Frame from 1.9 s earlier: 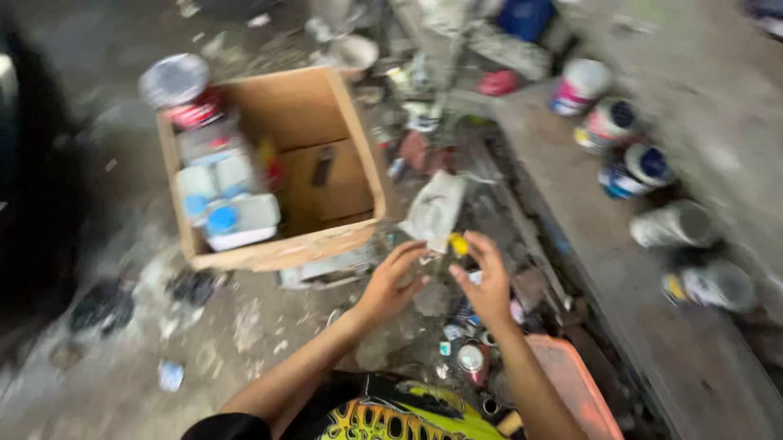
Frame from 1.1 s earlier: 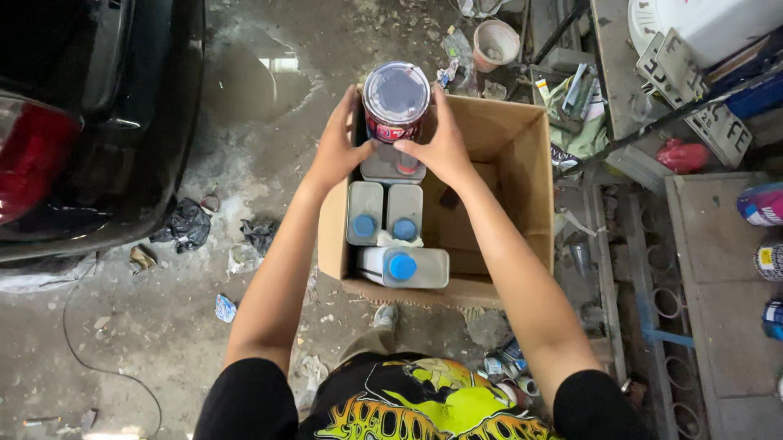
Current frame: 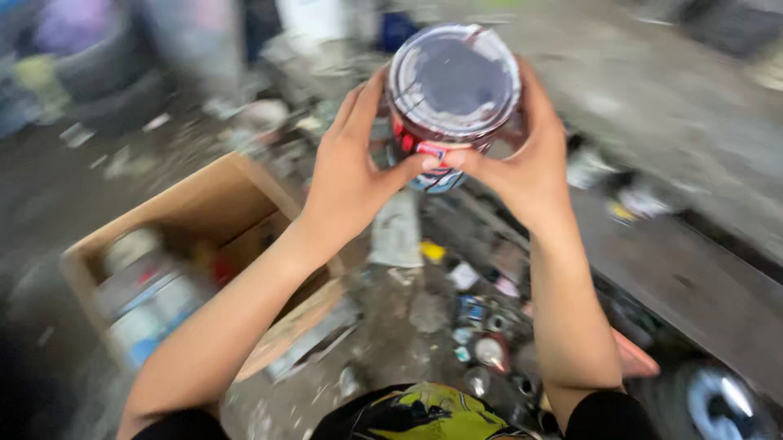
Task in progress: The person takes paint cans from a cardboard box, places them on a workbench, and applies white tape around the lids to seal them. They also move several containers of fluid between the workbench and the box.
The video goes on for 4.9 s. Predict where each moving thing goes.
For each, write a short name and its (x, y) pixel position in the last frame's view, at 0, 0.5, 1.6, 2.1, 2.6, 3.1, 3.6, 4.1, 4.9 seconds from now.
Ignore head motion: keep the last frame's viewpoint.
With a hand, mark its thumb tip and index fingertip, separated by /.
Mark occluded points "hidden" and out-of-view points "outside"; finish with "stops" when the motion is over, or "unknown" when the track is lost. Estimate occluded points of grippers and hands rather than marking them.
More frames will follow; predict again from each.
red and blue paint can with grey lid: (449, 104) outside outside stops
left hand: (431, 163)/(385, 65) (782, 203)/outside outside outside outside outside outside outside outside
right hand: (442, 158)/(502, 55) outside outside outside outside outside outside outside outside

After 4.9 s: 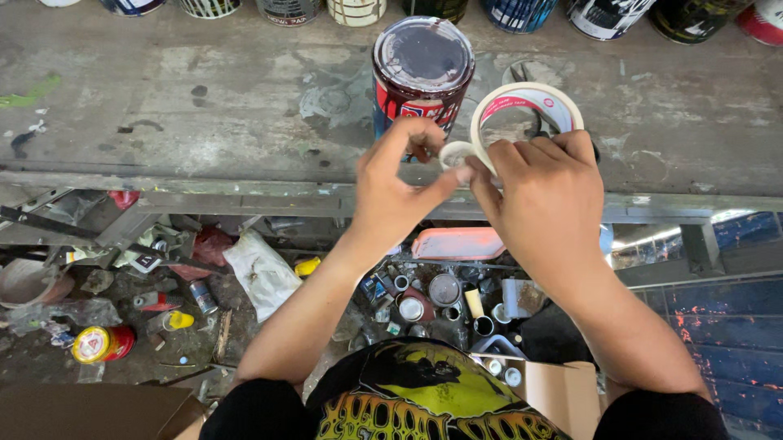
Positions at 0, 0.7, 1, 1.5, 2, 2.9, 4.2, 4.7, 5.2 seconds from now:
red and blue paint can with grey lid: (421, 81) (421, 81) (421, 81) (421, 93) (420, 95) (417, 102) (420, 101) (424, 97) (425, 86)
roll of white masking tape: (526, 128) (520, 97) (517, 89) (518, 92) (513, 99) (525, 90) (539, 70) (529, 60) (523, 62)
left hand: (464, 170)/(438, 134) (418, 109)/(403, 94) (418, 104)/(398, 94) (420, 108)/(365, 42) (436, 120)/(361, 15) (407, 124)/(398, 5) (430, 130)/(374, 3) (429, 126)/outside (481, 103)/(351, 33)
right hand: (473, 166)/(498, 168) (466, 116)/(491, 121) (463, 106)/(488, 113) (460, 109)/(485, 112) (454, 112)/(485, 118) (473, 121)/(505, 122) (488, 111)/(527, 99) (483, 99)/(516, 85) (494, 106)/(513, 91)

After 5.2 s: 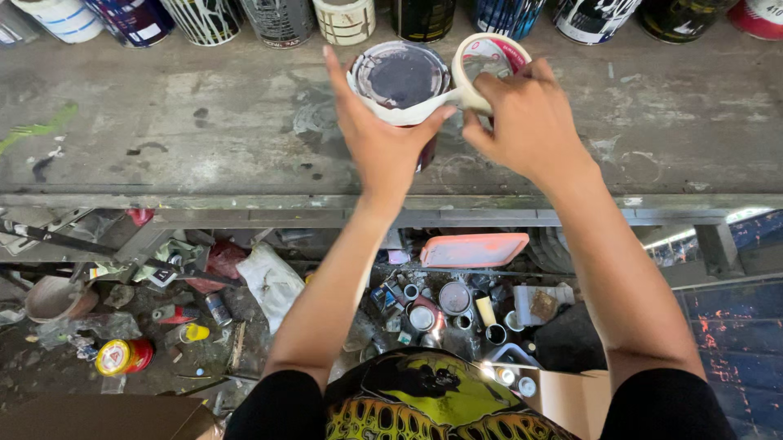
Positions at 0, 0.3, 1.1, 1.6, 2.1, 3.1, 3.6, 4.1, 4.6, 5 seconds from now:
red and blue paint can with grey lid: (400, 100) (384, 113) (378, 123) (381, 113) (382, 113) (369, 115) (362, 112) (356, 112) stops
roll of white masking tape: (492, 72) (463, 132) (470, 83) (474, 91) (478, 110) (465, 82) (458, 87) (441, 115) (448, 69) (445, 75)
left hand: (453, 114)/(320, 56) (401, 139)/(311, 30) (381, 152)/(330, 41) (430, 133)/(305, 69) (413, 138)/(314, 47) (384, 148)/(311, 37) (402, 153)/(274, 61) (389, 135)/(281, 42) (365, 145)/(301, 27) (396, 150)/(266, 61)
right hand: (467, 116)/(485, 100) (447, 175)/(468, 159) (434, 120)/(457, 104) (437, 121)/(460, 110) (438, 146)/(470, 140) (437, 126)/(465, 115) (417, 114)/(442, 106) (429, 160)/(445, 140) (412, 111)/(440, 94) (411, 112)/(437, 97)

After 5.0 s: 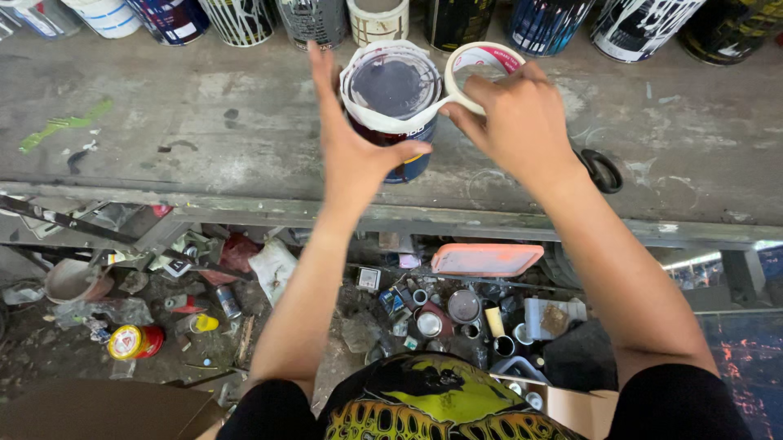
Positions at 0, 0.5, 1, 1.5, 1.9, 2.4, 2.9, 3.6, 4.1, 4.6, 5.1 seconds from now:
red and blue paint can with grey lid: (391, 109) (392, 97) (393, 96) (390, 92) (391, 96) (391, 92) (394, 89) (394, 91) (401, 96) stops
roll of white masking tape: (485, 77) (483, 94) (487, 57) (474, 95) (489, 44) (478, 46) (488, 38) (493, 52) (499, 57) (512, 56) (510, 54)
black-handled scissors: (580, 153) (580, 153) (580, 153) (580, 153) (580, 153) (580, 153) (580, 153) (580, 153) (580, 153) (600, 138) (609, 205)
left hand: (428, 149)/(310, 55) (412, 122)/(329, 10) (406, 128)/(326, 10) (419, 110)/(322, 16) (405, 119)/(340, 15) (401, 117)/(344, 5) (432, 112)/(316, 22) (366, 83)/outside (496, 38)/(492, 18) (515, 29)/(512, 9) (516, 26)/(511, 6)
right hand: (446, 113)/(474, 99) (455, 150)/(477, 125) (445, 100)/(476, 81) (459, 134)/(474, 115) (455, 95)/(494, 79) (444, 87)/(462, 63) (452, 81)/(474, 66) (461, 88)/(477, 72) (494, 97)/(532, 45) (599, 174)/(623, 161) (595, 255)/(632, 235)

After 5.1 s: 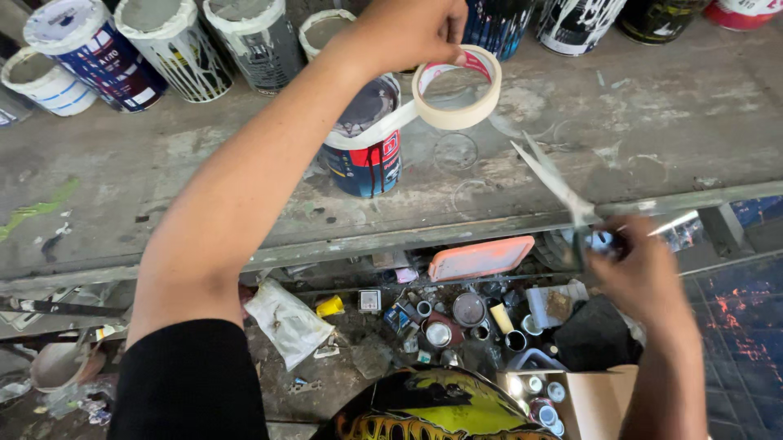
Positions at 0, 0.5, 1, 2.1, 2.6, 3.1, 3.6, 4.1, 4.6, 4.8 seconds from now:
red and blue paint can with grey lid: (363, 132) (363, 132) (363, 132) (363, 132) (349, 130) (346, 143) (343, 148) (346, 148) (356, 138) (357, 138)
roll of white masking tape: (456, 87) (460, 86) (457, 91) (466, 136) (452, 155) stops
black-handled scissors: (575, 208) (451, 217) (451, 204) (519, 154) stops
left hand: (458, 59)/(449, 43) (468, 59)/(458, 44) (469, 66)/(459, 48) (344, 60)/(314, 20) (362, 184)/(315, 113) (347, 193)/(329, 167) (350, 186)/(350, 160) (362, 177)/(351, 157) (383, 185)/(309, 156) (391, 191)/(292, 141)
right hand: (573, 255)/(602, 231) (461, 253)/(447, 255) (460, 233)/(453, 246) (468, 160)/(482, 142) (381, 171)/(377, 162) (376, 194)/(366, 178) (371, 173)/(364, 157) (368, 166)/(364, 146) (409, 100)/(392, 94) (409, 139)/(395, 120)

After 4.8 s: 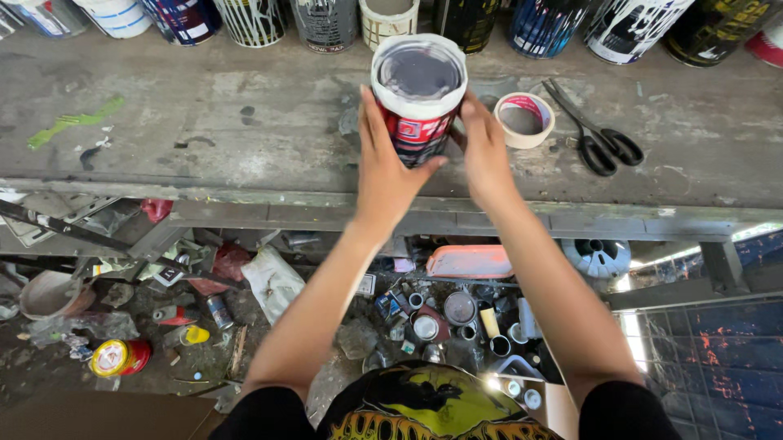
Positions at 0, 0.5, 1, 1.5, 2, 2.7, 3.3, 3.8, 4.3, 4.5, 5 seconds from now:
red and blue paint can with grey lid: (417, 100) (424, 109) (419, 109) (419, 101) (429, 103) (429, 111) (426, 102) (437, 109) (442, 114) (442, 115) (439, 120)
left hand: (443, 158)/(361, 87) (422, 143)/(427, 121) (424, 141)/(421, 112) (448, 148)/(416, 109) (429, 149)/(413, 112) (438, 141)/(433, 113) (460, 150)/(428, 104) (438, 146)/(417, 104) (442, 142)/(440, 127) (442, 150)/(446, 122) (438, 138)/(434, 122)
right hand: (470, 110)/(456, 91) (441, 153)/(440, 128) (435, 126)/(440, 114) (486, 80)/(473, 63) (465, 150)/(473, 127) (451, 130)/(454, 117) (486, 92)/(470, 73) (461, 158)/(472, 128) (460, 139)/(462, 124) (460, 134)/(463, 118) (452, 129)/(456, 122)

